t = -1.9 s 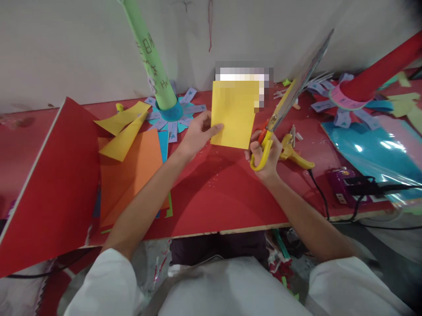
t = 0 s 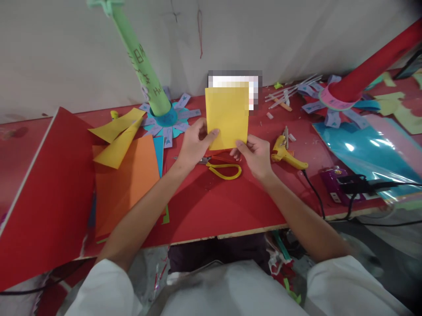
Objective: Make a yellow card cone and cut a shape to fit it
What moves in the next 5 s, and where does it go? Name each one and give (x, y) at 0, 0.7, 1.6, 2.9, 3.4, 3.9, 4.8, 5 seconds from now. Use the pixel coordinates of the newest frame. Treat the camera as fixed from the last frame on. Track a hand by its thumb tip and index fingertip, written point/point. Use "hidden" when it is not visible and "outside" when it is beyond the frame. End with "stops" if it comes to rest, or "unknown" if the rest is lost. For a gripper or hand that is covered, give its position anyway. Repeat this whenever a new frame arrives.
yellow card sheet: (228, 116) (221, 164) (223, 164) (220, 162) (221, 162) (225, 156) (221, 146) (207, 157)
left hand: (221, 128)/(216, 128) (227, 145)/(227, 143) (227, 147)/(220, 154) (225, 146)/(221, 151) (225, 147)/(221, 151) (221, 144)/(217, 146) (208, 132)/(210, 127) (203, 137)/(205, 136)
right hand: (235, 140)/(237, 150) (226, 160)/(235, 163) (241, 143)/(239, 150) (234, 146)/(240, 156) (236, 145)/(241, 157) (242, 137)/(254, 153) (241, 136)/(246, 147) (225, 159)/(231, 165)

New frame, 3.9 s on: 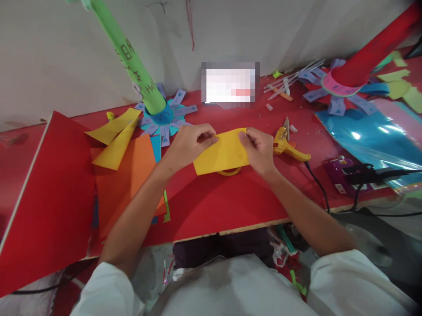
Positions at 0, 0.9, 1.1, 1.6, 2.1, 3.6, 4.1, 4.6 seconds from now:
yellow card sheet: (222, 152) (218, 142) (204, 154) (230, 106) (231, 107) (213, 126) (212, 125) (214, 120)
left hand: (217, 139)/(214, 142) (203, 128)/(205, 122) (198, 134)/(201, 132) (211, 127)/(187, 87) (216, 133)/(210, 130) (193, 110)/(192, 116) unknown
right hand: (238, 131)/(252, 147) (237, 130)/(244, 141) (222, 155)/(229, 161) (238, 130)/(236, 140) (237, 130)/(235, 140) (227, 140)/(231, 151) (226, 142)/(229, 152) (228, 139)/(230, 149)

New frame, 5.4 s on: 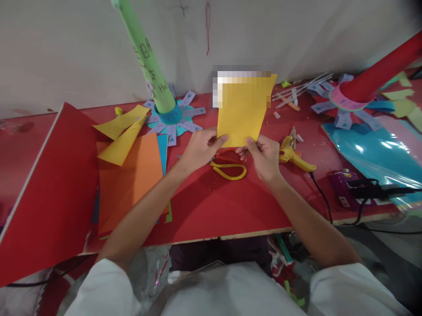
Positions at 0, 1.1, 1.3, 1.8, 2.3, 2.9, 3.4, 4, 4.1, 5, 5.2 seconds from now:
yellow card sheet: (243, 111) outside outside outside (202, 36) (205, 45) (206, 49) (205, 51) (204, 51) (202, 53) (201, 52)
scissors with yellow and red handles: (216, 162) (218, 159) (224, 157) (226, 157) (235, 151) (238, 148) stops
left hand: (232, 134)/(219, 146) (60, 19)/(76, 30) (79, 31)/(92, 52) (171, 78)/(168, 90) (208, 103)/(198, 108) (209, 107)/(202, 111) (209, 107)/(202, 112) stops
right hand: (247, 137)/(243, 148) (235, 161)/(225, 151) (226, 161)/(233, 157) (221, 171)/(217, 167) (231, 163)/(224, 164) (235, 161)/(226, 163) (234, 159)/(227, 164) (234, 160)/(228, 165) (234, 160)/(229, 166) stops

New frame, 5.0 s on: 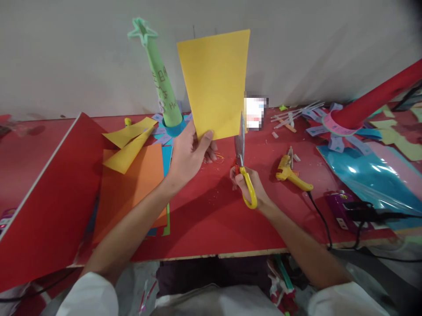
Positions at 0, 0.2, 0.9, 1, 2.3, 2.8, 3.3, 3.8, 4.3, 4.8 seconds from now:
yellow card sheet: (215, 86) (214, 86) (215, 85) (215, 85) (212, 86) (220, 91) (223, 93) (225, 92) (227, 94) (229, 97)
left hand: (217, 130)/(210, 134) (217, 130)/(210, 134) (217, 130)/(211, 132) (218, 130)/(211, 131) (217, 130)/(210, 133) (218, 133)/(211, 135) (218, 133)/(213, 135) (218, 133)/(210, 138) (220, 133)/(210, 139) (222, 137)/(209, 142)

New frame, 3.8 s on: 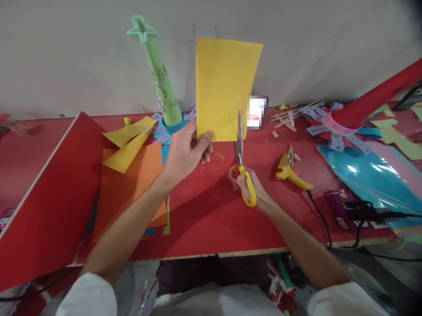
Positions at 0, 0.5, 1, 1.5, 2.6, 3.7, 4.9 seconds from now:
yellow card sheet: (225, 90) (227, 92) (229, 96) (228, 97) (231, 102) (232, 107) (232, 111)
left hand: (218, 132)/(210, 137) (220, 132)/(210, 138) (222, 136)/(209, 142) (223, 136)/(207, 146) (220, 141)/(207, 148) (211, 145)/(206, 149) (212, 147)/(204, 153)

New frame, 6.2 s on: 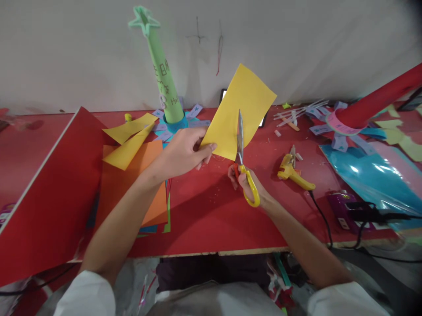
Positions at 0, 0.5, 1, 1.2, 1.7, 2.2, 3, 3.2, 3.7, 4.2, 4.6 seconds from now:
yellow card sheet: (237, 112) (237, 115) (238, 116) (237, 116) (238, 118) (236, 120) (254, 112) (253, 115) (249, 120) (239, 125) (239, 126)
scissors with yellow and red handles: (241, 163) (240, 163) (241, 163) (241, 163) (241, 164) (240, 163) (251, 158) (248, 160) (246, 160) (241, 164) (241, 165)
left hand: (214, 147)/(205, 156) (214, 149)/(204, 156) (214, 150)/(204, 157) (213, 150)/(205, 155) (212, 151)/(204, 157) (208, 153)/(201, 160) (234, 135)/(215, 145) (233, 137)/(216, 148) (225, 137)/(210, 149) (223, 131)/(204, 149) (221, 133)/(203, 150)
right hand: (241, 174)/(232, 177) (241, 174)/(230, 175) (242, 175)/(231, 176) (240, 175)/(234, 178) (240, 175)/(234, 178) (238, 175)/(233, 177) (250, 169)/(237, 175) (248, 169)/(235, 173) (245, 170)/(237, 173) (241, 175)/(230, 176) (240, 176)/(234, 180)

